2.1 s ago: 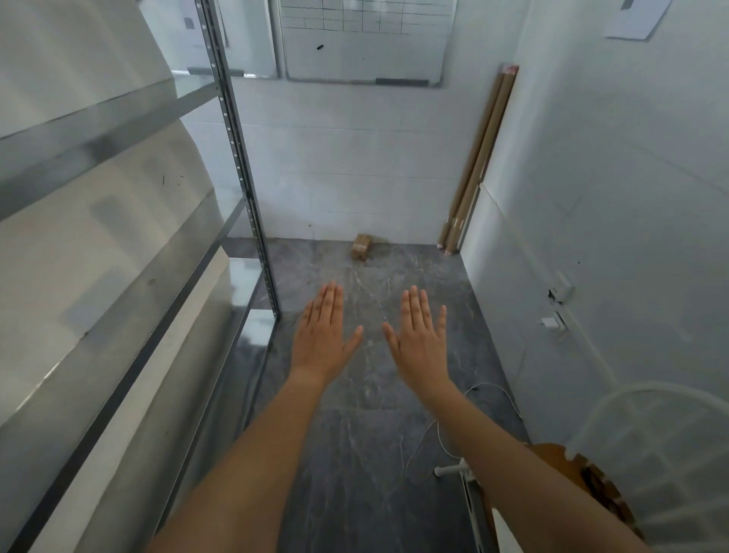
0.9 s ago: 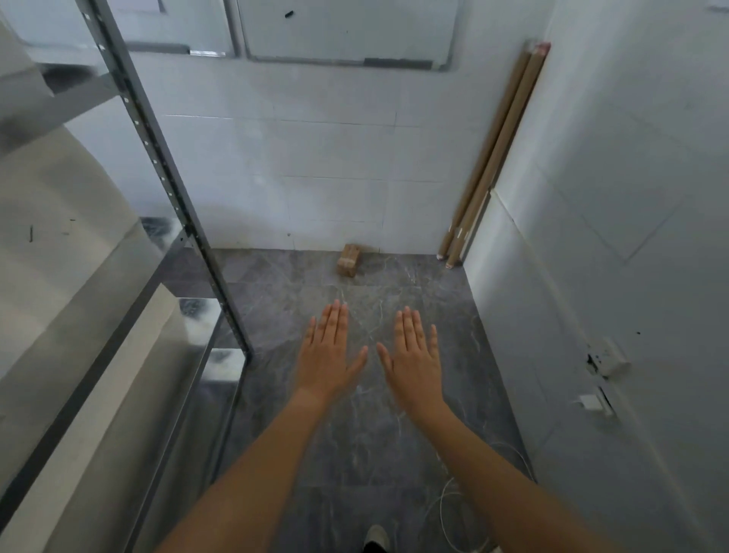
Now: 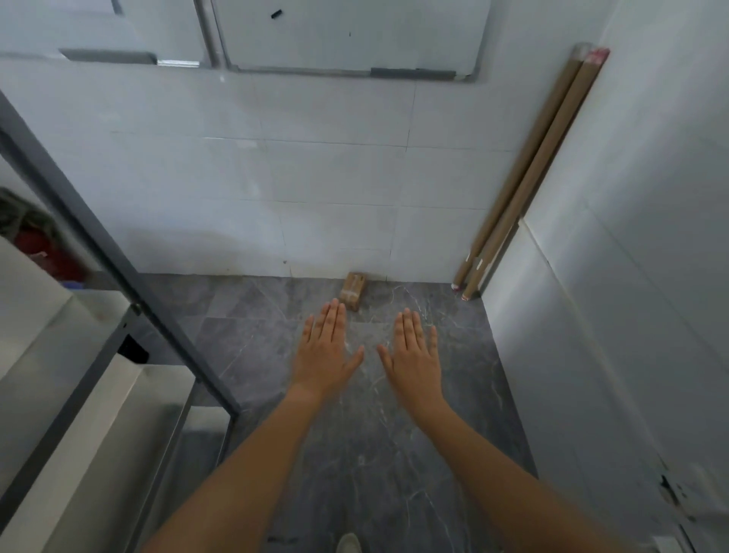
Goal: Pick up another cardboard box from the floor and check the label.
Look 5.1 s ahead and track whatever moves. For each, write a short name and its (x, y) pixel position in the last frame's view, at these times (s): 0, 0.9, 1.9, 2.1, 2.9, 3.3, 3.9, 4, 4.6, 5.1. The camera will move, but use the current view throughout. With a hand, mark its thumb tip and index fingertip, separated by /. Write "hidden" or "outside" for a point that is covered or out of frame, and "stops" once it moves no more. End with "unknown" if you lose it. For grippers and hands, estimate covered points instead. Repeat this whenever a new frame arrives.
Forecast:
small cardboard box with green 济南 note: (353, 290) (353, 290) (353, 290) (353, 290) (353, 290) (353, 296) (352, 266) (350, 251) (343, 143) (343, 81)
left hand: (367, 343)/(337, 303) (361, 221)/(342, 207) (349, 189)/(335, 186) (349, 194)/(334, 191) (340, 290)/(342, 298) (338, 293)/(340, 298) (329, 257)/(331, 262) (325, 238)/(326, 244) (313, 124)/(315, 131) (316, 60)/(316, 69)
right hand: (382, 338)/(403, 320) (368, 226)/(381, 230) (362, 197)/(373, 208) (362, 190)/(368, 200) (354, 277)/(357, 272) (356, 276)/(364, 277) (361, 243)/(366, 249) (361, 229)/(366, 235) (364, 119)/(366, 120) (369, 59)/(373, 62)

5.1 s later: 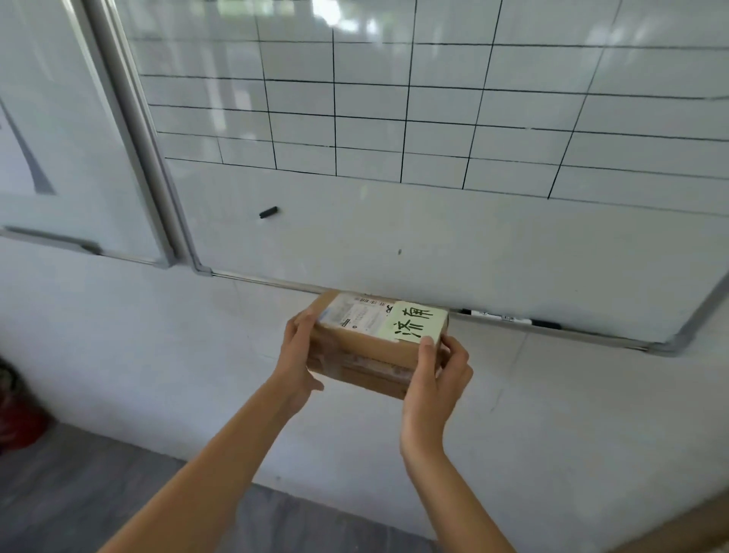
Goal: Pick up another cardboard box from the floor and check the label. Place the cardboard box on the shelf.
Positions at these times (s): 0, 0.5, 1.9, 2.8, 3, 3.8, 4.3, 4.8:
small cardboard box with green 济南 note: (372, 343) (370, 325) (409, 306) (348, 317) (303, 317) (159, 356) (53, 463) outside
left hand: (316, 311)/(319, 317) (313, 267)/(315, 259) (387, 281)/(385, 269) (319, 268)/(331, 262) (263, 269)/(297, 269) (89, 321)/(126, 310) outside outside
right hand: (430, 337)/(441, 331) (439, 339)/(443, 338) (441, 283)/(440, 273) (369, 278)/(364, 271) (328, 283)/(317, 272) (172, 307)/(164, 299) (56, 401)/(44, 388) outside

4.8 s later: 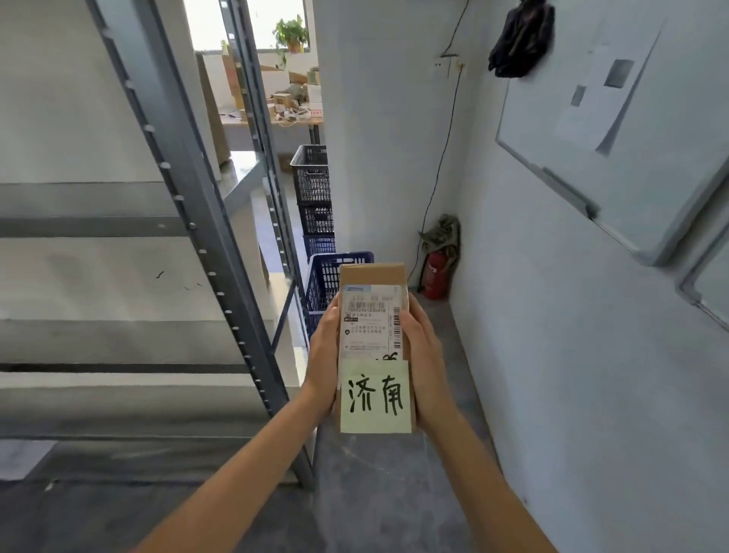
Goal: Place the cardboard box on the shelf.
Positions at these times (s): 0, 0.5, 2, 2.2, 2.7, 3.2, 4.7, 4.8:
small cardboard box with green 济南 note: (374, 348) (228, 377) outside outside outside outside outside outside
left hand: (341, 305)/(358, 301) (187, 347)/(215, 348) outside outside outside outside outside outside
right hand: (395, 314)/(396, 292) (236, 340)/(239, 323) outside outside outside outside outside outside

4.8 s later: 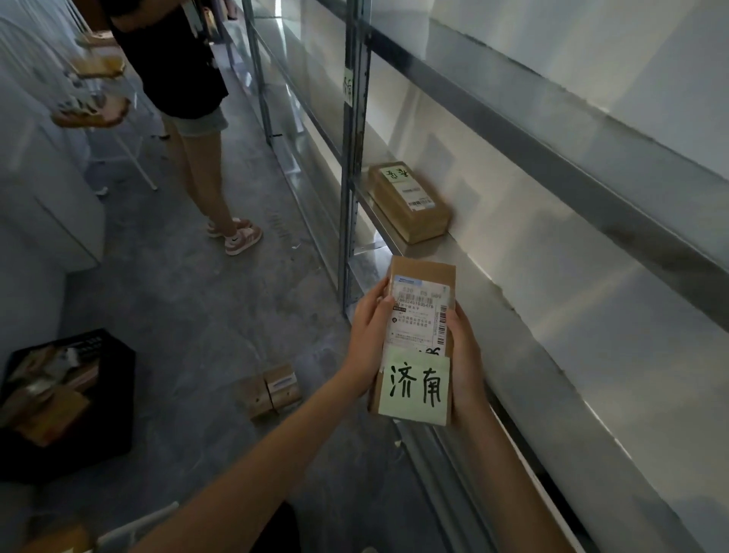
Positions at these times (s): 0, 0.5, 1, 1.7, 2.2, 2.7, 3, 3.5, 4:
small cardboard box with green 济南 note: (416, 341) (320, 271) (334, 225) (342, 192) (328, 153) (317, 110) (316, 74) (317, 100) (323, 127)
left hand: (394, 297)/(392, 279) (308, 230)/(318, 218) (328, 195)/(334, 182) (343, 164)/(353, 161) (346, 125)/(360, 132) (327, 69)/(346, 76) (318, 26)/(343, 29) (325, 62)/(342, 66) (330, 90)/(348, 93)
right hand: (442, 312)/(425, 306) (345, 246)/(339, 247) (358, 204)/(358, 208) (363, 171)/(371, 178) (337, 127)/(357, 154) (330, 80)/(354, 99) (326, 39)/(356, 55) (320, 63)/(351, 94) (335, 102)/(352, 130)

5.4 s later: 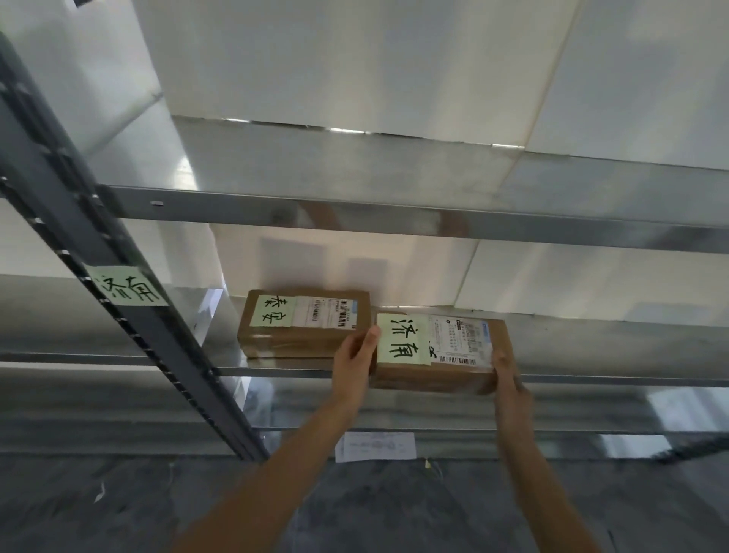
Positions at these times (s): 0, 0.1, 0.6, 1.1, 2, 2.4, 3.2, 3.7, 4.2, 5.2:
small cardboard box with green 济南 note: (440, 351) (447, 344) (444, 334) (436, 329) (430, 334) stops
cardboard box with green 泰安 note: (304, 324) (304, 324) (304, 324) (304, 324) (304, 324) (301, 318) (261, 395) (115, 545) (219, 138) (348, 88)
left hand: (378, 332)/(381, 336) (388, 329)/(396, 329) (401, 336)/(397, 320) (398, 321)/(393, 311) (247, 316)/(235, 309) (242, 326)/(251, 323) (199, 355)/(215, 339) (90, 348)/(124, 315) (99, 71)/(166, 74) (228, 86)/(243, 83)
right hand: (499, 353)/(480, 364) (507, 346)/(486, 361) (490, 333)/(476, 343) (482, 328)/(470, 340) (343, 317)/(366, 300) (341, 314)/(361, 310) (361, 347)/(374, 337) (429, 336)/(467, 308) (439, 107)/(494, 84) (425, 102)/(465, 86)

